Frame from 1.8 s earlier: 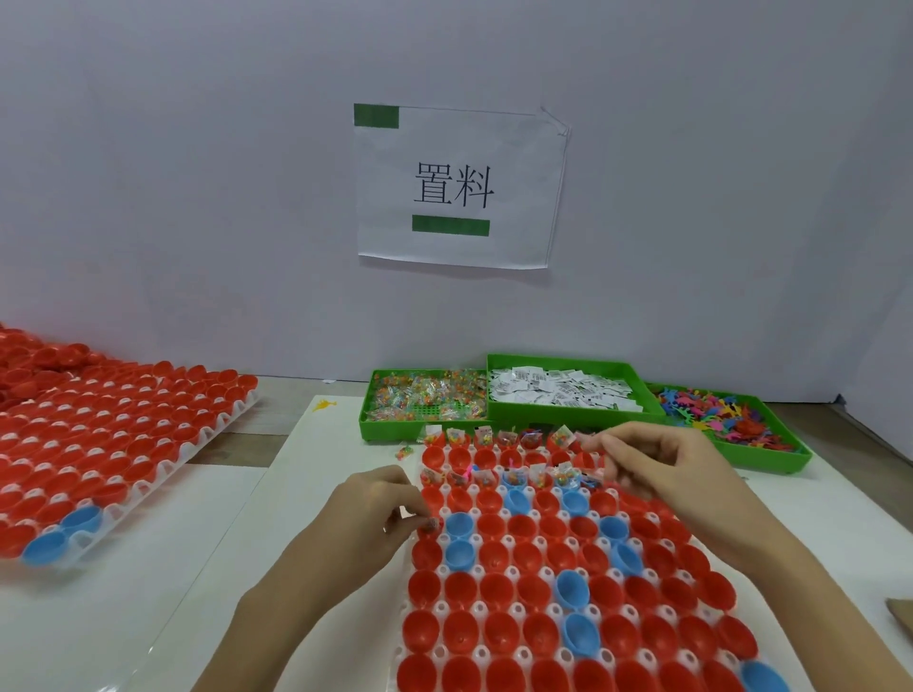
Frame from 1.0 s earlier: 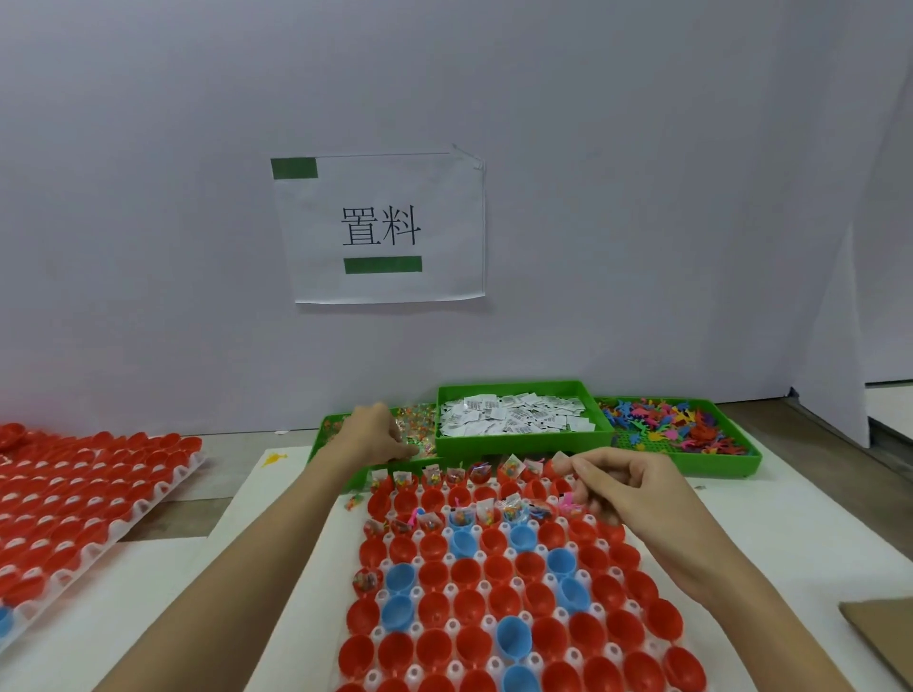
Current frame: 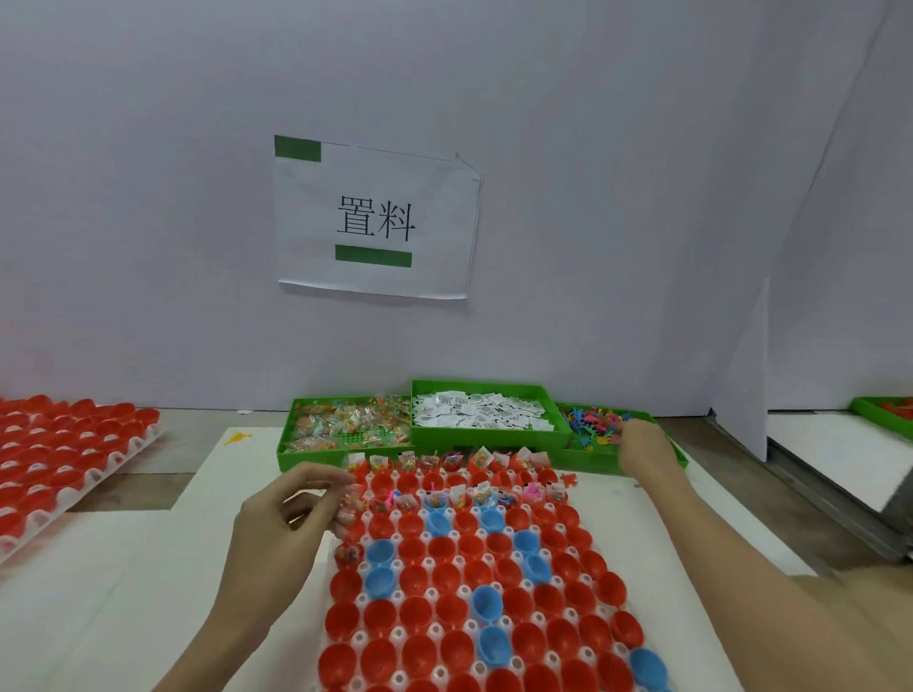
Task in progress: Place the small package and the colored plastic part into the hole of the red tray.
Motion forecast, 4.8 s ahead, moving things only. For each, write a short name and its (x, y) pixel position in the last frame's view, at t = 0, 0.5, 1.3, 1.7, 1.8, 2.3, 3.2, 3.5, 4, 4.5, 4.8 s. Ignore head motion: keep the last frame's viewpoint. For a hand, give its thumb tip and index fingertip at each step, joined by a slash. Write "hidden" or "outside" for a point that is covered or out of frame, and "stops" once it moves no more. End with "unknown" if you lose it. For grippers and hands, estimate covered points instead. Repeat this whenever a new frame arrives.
small clear package: (347, 495) (364, 506) (386, 513) (402, 535) (401, 533) (377, 514) (384, 513) (384, 518) (391, 524) (368, 514) (364, 520)
pink plastic part: hidden hidden (538, 423) (408, 519) (407, 515) (372, 495) (374, 502) (375, 506) (384, 509) (367, 501) (365, 507)
folded white paper slip: hidden hidden hidden hidden hidden hidden (473, 404) (469, 387) (408, 520) (370, 508) (366, 515)
left hand: (339, 492)/(352, 487) (351, 510)/(361, 503) (378, 511)/(370, 467) (395, 520)/(400, 501) (402, 527)/(403, 505) (370, 506)/(369, 498) (374, 522)/(379, 512) (375, 521)/(380, 513) (386, 525)/(389, 520) (370, 509)/(356, 486) (365, 524)/(361, 508)
right hand: (635, 446)/(621, 438) (606, 436)/(613, 440) (537, 410)/(530, 419) (410, 516)/(410, 516) (408, 512)/(410, 515) (415, 411)/(405, 437) (481, 402)/(485, 413) (474, 383)/(478, 388) (417, 509)/(420, 518) (380, 482)/(376, 481) (369, 512)/(366, 502)

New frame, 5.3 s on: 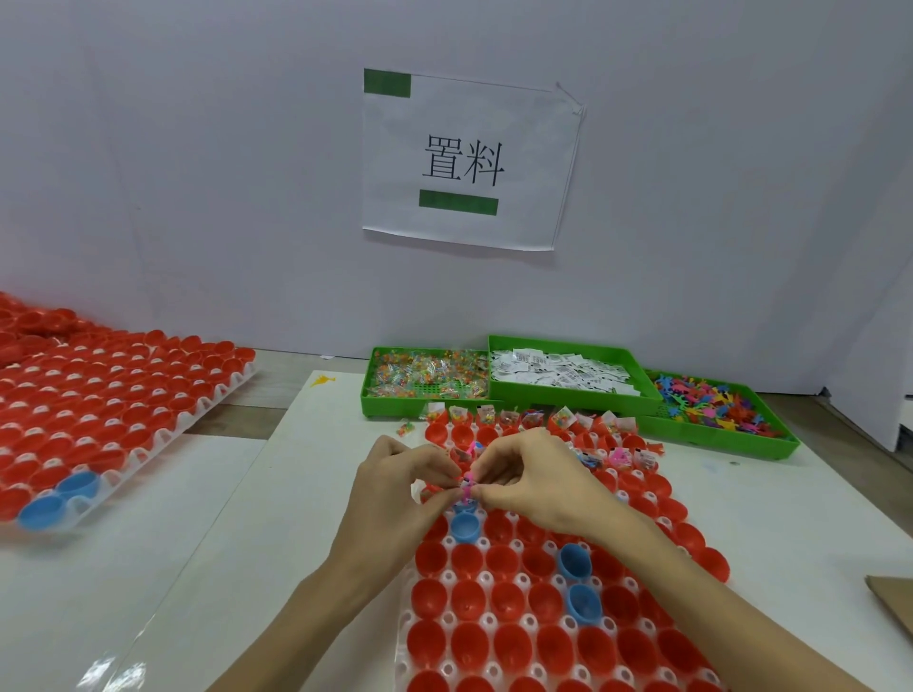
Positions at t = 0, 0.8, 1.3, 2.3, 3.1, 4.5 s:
left hand: (467, 495)/(465, 475) (450, 492)/(458, 477) (457, 493)/(451, 473) (454, 499)/(463, 497) (456, 502)/(459, 493) (412, 365)/(413, 361)
right hand: (475, 489)/(473, 484) (469, 485)/(469, 483) (466, 478)/(462, 476) (476, 479)/(469, 474) (453, 486)/(454, 469) (642, 415)/(613, 422)

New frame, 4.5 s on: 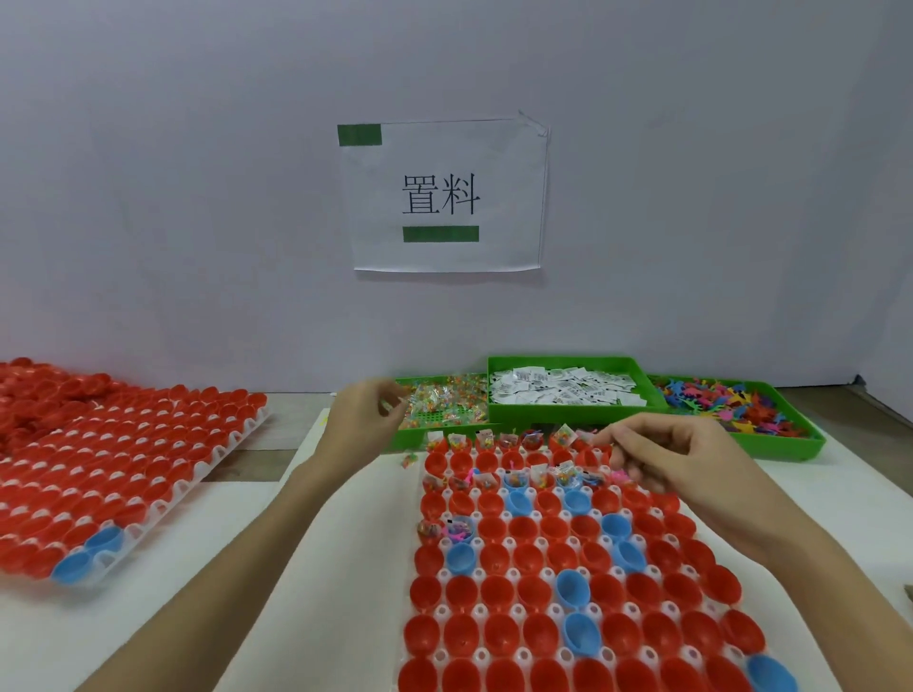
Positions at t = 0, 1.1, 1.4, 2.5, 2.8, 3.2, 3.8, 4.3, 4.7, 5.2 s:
small clear package with yellow contents: (404, 401) (428, 444) (454, 466) (503, 507) (515, 527) (496, 509) (500, 506) (498, 508) (494, 507) (483, 500)
folded white paper slip: hidden hidden (570, 397) (514, 502) (516, 517) (490, 503) (492, 503) (489, 498) (492, 497) (479, 491)
blue plastic part: hidden hidden hidden hidden hidden hidden (680, 393) (611, 382) (507, 487) (485, 482)
left hand: (404, 398)/(406, 393) (421, 448)/(422, 444) (445, 468)/(448, 463) (490, 509)/(494, 497) (505, 525)/(509, 513) (496, 515)/(483, 493) (489, 514)/(502, 496) (495, 510)/(488, 478) (485, 503)/(492, 485) (474, 490)/(468, 462)
right hand: (619, 432)/(594, 441) (588, 381)/(578, 383) (560, 400)/(581, 395) (502, 517)/(502, 515) (528, 520)/(508, 518) (619, 384)/(612, 382) (689, 417)/(692, 413) (612, 383)/(607, 377) (516, 478)/(507, 473) (488, 489)/(485, 482)

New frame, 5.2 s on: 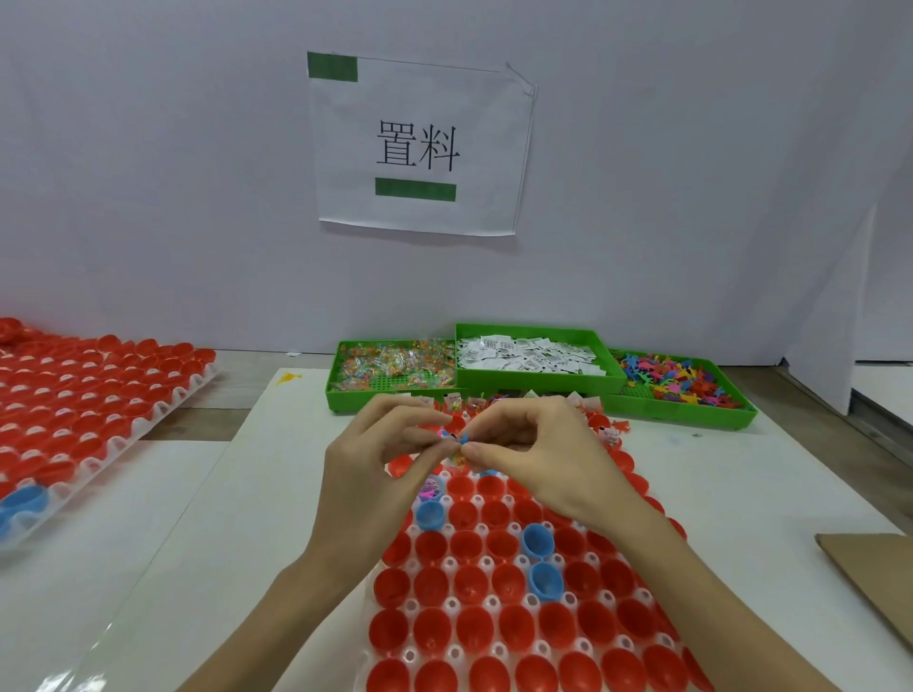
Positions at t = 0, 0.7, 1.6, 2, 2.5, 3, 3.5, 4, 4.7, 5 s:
small clear package with yellow contents: (458, 457) (463, 483) stops
folded white paper slip: (455, 448) hidden hidden hidden (464, 477) hidden hidden hidden hidden hidden
blue plastic part: (461, 439) (463, 475) hidden hidden hidden hidden hidden hidden hidden hidden
small clear package with orange contents: hidden hidden hidden hidden hidden hidden hidden (415, 366) (403, 345) (437, 404)
left hand: (450, 447)/(445, 419) (459, 488)/(462, 477) (463, 479)/(463, 475) (471, 477)/(471, 473) (455, 471)/(464, 464) (451, 479)/(465, 473) (466, 490)/(475, 477) (412, 360)/(416, 356) (405, 342)/(406, 341) (432, 402)/(437, 398)
right hand: (463, 446)/(461, 439) (469, 471)/(463, 471) (466, 472)/(460, 475) (470, 469)/(459, 466) (516, 447)/(497, 443) (517, 468)/(451, 463) (551, 440)/(498, 443) (578, 425)/(536, 429) (597, 419)/(560, 423) (581, 381)/(557, 372)

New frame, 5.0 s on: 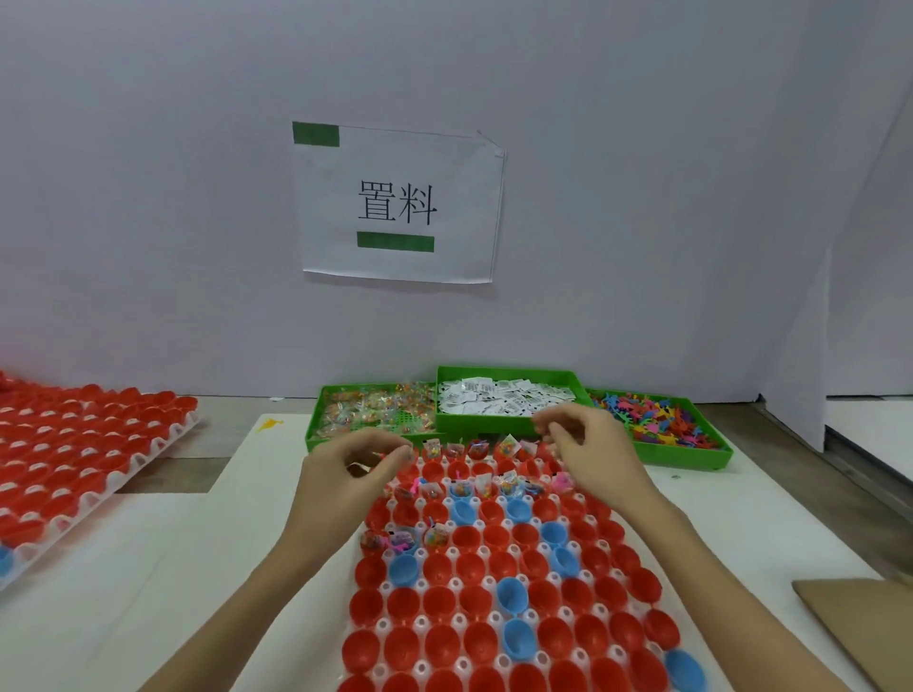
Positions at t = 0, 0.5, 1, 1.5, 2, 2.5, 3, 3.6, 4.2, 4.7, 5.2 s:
small clear package with orange contents: (411, 455) (419, 450) (433, 432) (451, 433) (454, 434) (455, 429) (482, 429) (496, 417) (472, 405) (467, 408) (467, 417)
folded white paper slip: hidden hidden (518, 399) (518, 392) (532, 397) (534, 388) (492, 424) (497, 406) (471, 397) (466, 400) (466, 409)
purple plastic part: hidden hidden hidden hidden hidden hidden hidden hidden hidden (640, 424) (617, 391)
left hand: (406, 453)/(411, 449) (415, 453)/(421, 448) (437, 420)/(440, 419) (452, 418)/(455, 419) (456, 422)/(456, 423) (456, 416)/(457, 416) (485, 413)/(482, 411) (499, 409)/(498, 391) (472, 394)/(473, 381) (472, 393)/(477, 383) (473, 404)/(473, 390)
right hand: (555, 427)/(531, 419) (503, 410)/(518, 407) (525, 394)/(525, 394) (520, 382)/(528, 397) (529, 394)/(533, 387) (529, 383)/(545, 374) (490, 402)/(485, 406) (501, 406)/(501, 394) (623, 389)/(617, 386) (634, 436)/(651, 433) (620, 382)/(619, 382)

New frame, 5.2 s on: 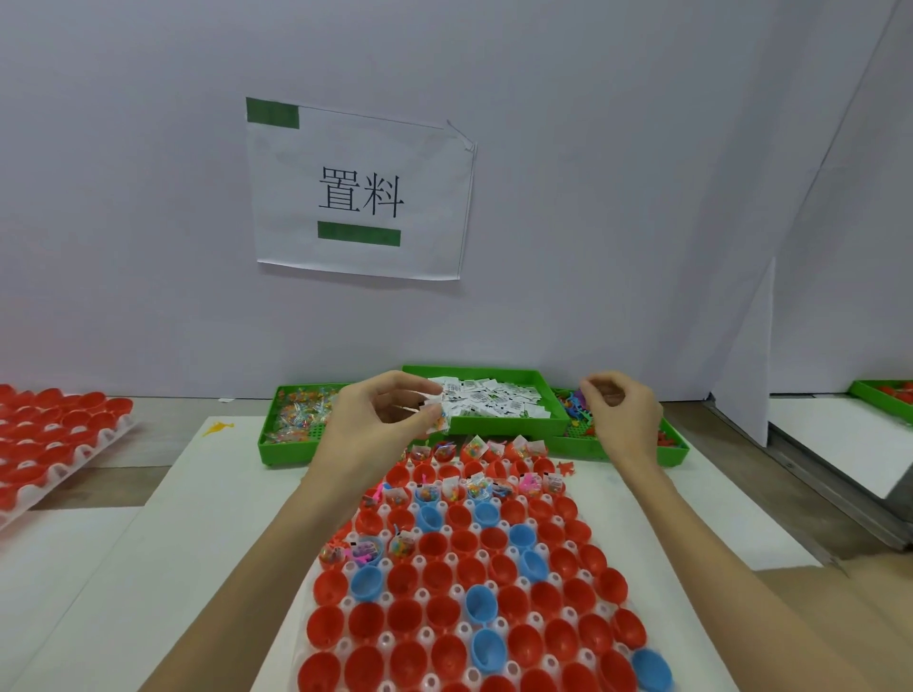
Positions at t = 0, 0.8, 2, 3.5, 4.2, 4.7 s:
small clear package with orange contents: (437, 419) (455, 480) (437, 547) stops
folded white paper slip: (435, 411) (455, 473) hidden (438, 537) stops
purple plastic part: (583, 391) (458, 463) hidden hidden hidden hidden
small clear package: hidden hidden hidden hidden (358, 422) (316, 422)
left hand: (442, 405)/(443, 390) (458, 478)/(453, 470) (442, 544)/(444, 533) (336, 420)/(367, 415) (360, 415)/(353, 424) (314, 428)/(318, 417)
right hand: (586, 382)/(585, 382) (465, 470)/(459, 465) (445, 532)/(426, 525) (447, 509)/(433, 515) (463, 484)/(451, 489) (477, 478)/(467, 485)

